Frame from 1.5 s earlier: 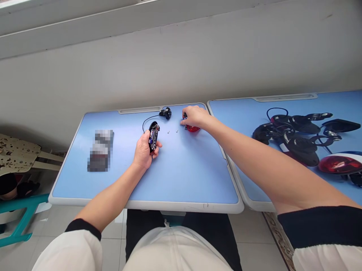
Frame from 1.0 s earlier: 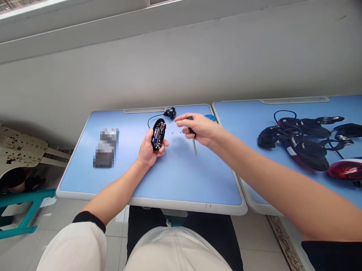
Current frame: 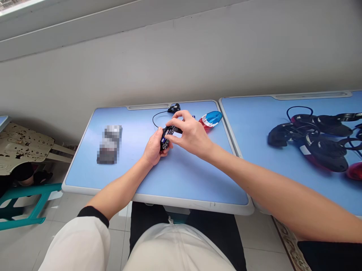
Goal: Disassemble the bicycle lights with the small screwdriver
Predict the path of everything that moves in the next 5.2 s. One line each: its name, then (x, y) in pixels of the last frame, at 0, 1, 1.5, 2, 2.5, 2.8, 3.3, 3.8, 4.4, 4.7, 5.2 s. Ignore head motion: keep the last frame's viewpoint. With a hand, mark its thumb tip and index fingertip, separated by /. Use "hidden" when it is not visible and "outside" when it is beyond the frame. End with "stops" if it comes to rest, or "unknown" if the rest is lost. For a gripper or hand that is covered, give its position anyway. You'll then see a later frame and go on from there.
opened black bicycle light base with wired switch: (166, 139) (166, 141) (164, 138) (164, 143) (165, 137) (164, 135) (155, 127) (156, 116) (155, 119) stops
black bicycle light with clamp and wired switch: (326, 155) (326, 155) (326, 155) (326, 155) (326, 155) (326, 155) (326, 155) (326, 155) (326, 155) (326, 155) (324, 147)
small black-handled screwdriver: hidden hidden hidden hidden (194, 106) (192, 112) (210, 104) (296, 158) (359, 219) outside hidden
blue and silver AA battery: (165, 139) (165, 139) (173, 132) (181, 125) (188, 118) (190, 121) stops
left hand: (163, 126)/(167, 137) (166, 128)/(168, 138) (162, 127)/(163, 139) (169, 134)/(170, 138) (162, 126)/(166, 136) (159, 124)/(167, 134) (160, 121)/(157, 128) (159, 119)/(154, 110) (242, 139)/(238, 125) (291, 145)/(283, 116) (259, 159)/(259, 137)
right hand: (169, 134)/(167, 129) (170, 143)/(166, 136) (171, 137)/(164, 141) (170, 142)/(167, 147) (187, 113)/(187, 111) (188, 118)/(189, 116) (201, 110)/(202, 110) (267, 157)/(264, 161) (332, 216)/(320, 218) outside (330, 168)/(348, 150)

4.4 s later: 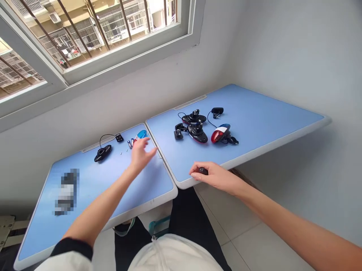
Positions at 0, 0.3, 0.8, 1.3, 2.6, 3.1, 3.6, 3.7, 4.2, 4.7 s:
black bicycle light with clamp and wired switch: (197, 133) (197, 133) (195, 135) (189, 137) (126, 172) (128, 170) (132, 161) (130, 161) (138, 166) (129, 166)
small black-handled screwdriver: (203, 171) (228, 161) hidden hidden hidden hidden hidden hidden hidden hidden
left hand: (153, 148)/(150, 140) (185, 139)/(175, 125) (165, 156)/(164, 142) (163, 160)/(162, 149) (110, 189)/(103, 171) (105, 183)/(111, 171) (103, 200)/(105, 209) (100, 193)/(105, 195) (98, 176)/(105, 178) (116, 174)/(106, 157)
right hand: (193, 175)/(194, 179) (215, 162)/(215, 166) (200, 146)/(202, 133) (192, 143)/(192, 133) (128, 179)/(126, 172) (129, 176)/(128, 170) (130, 169)/(132, 160) (126, 170)/(130, 160) (138, 174)/(140, 166) (129, 174)/(129, 166)

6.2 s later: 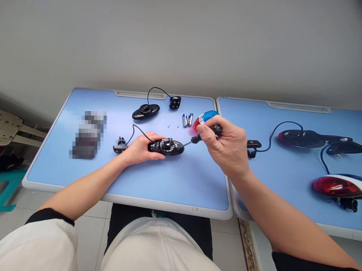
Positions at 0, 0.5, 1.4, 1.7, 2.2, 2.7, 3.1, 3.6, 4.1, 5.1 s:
right hand: (196, 124)/(205, 137) (187, 128)/(198, 132) (184, 134)/(197, 136) (188, 137)/(197, 137) (184, 138)/(196, 138) (186, 138)/(197, 138) (185, 134)/(198, 138) (188, 139)/(195, 137) (189, 146)/(192, 144) (186, 141)/(195, 141)

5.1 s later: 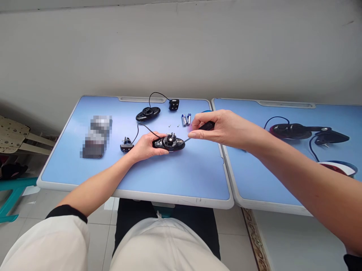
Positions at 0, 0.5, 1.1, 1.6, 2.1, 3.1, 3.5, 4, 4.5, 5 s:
small black-handled screwdriver: (200, 130) (194, 131) (195, 130) (196, 131) (197, 130) (166, 132) (163, 130) (159, 127) (158, 128) (155, 133)
left hand: (170, 153)/(169, 139) (170, 153)/(171, 138) (170, 153)/(170, 138) (170, 153)/(170, 138) (170, 153)/(170, 138) (169, 154)/(166, 146) (169, 154)/(164, 147) (169, 155)/(163, 149) (169, 154)/(163, 147) (169, 153)/(167, 141)
right hand: (187, 135)/(195, 135) (189, 137)/(192, 134) (193, 138)/(192, 135) (188, 137)/(194, 133) (191, 136)/(192, 133) (160, 139)/(163, 139) (161, 137)/(160, 136) (155, 133)/(154, 129) (156, 135)/(152, 133) (148, 138)/(151, 135)

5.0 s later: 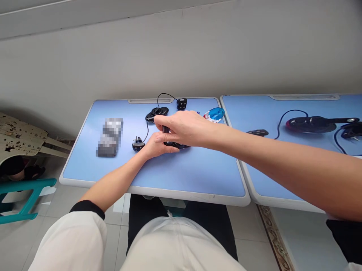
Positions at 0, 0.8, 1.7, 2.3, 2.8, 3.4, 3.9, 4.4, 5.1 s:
small black-handled screwdriver: (166, 130) (169, 128) (170, 128) (169, 129) (170, 128) (169, 129) (218, 131) (202, 120) (196, 119)
right hand: (159, 135)/(163, 132) (159, 133)/(169, 132) (165, 133)/(168, 134) (162, 133)/(167, 133) (163, 131)/(166, 130) (170, 134)/(165, 133) (211, 120)/(224, 126) (192, 125)/(200, 125) (188, 126)/(195, 123)

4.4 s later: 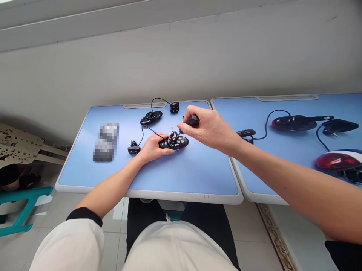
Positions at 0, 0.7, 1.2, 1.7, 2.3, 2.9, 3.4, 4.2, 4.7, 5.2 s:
small black-handled screwdriver: (191, 123) (185, 122) (183, 124) (182, 123) (183, 124) (180, 124) (182, 124) (183, 123) (186, 121) hidden
right hand: (182, 127)/(189, 127) (178, 128)/(184, 126) (180, 131)/(181, 127) (180, 129)/(182, 126) (179, 131)/(183, 127) (174, 124)/(177, 124) (179, 130)/(177, 126) (181, 131)/(180, 126) (183, 131)/(179, 124) unknown

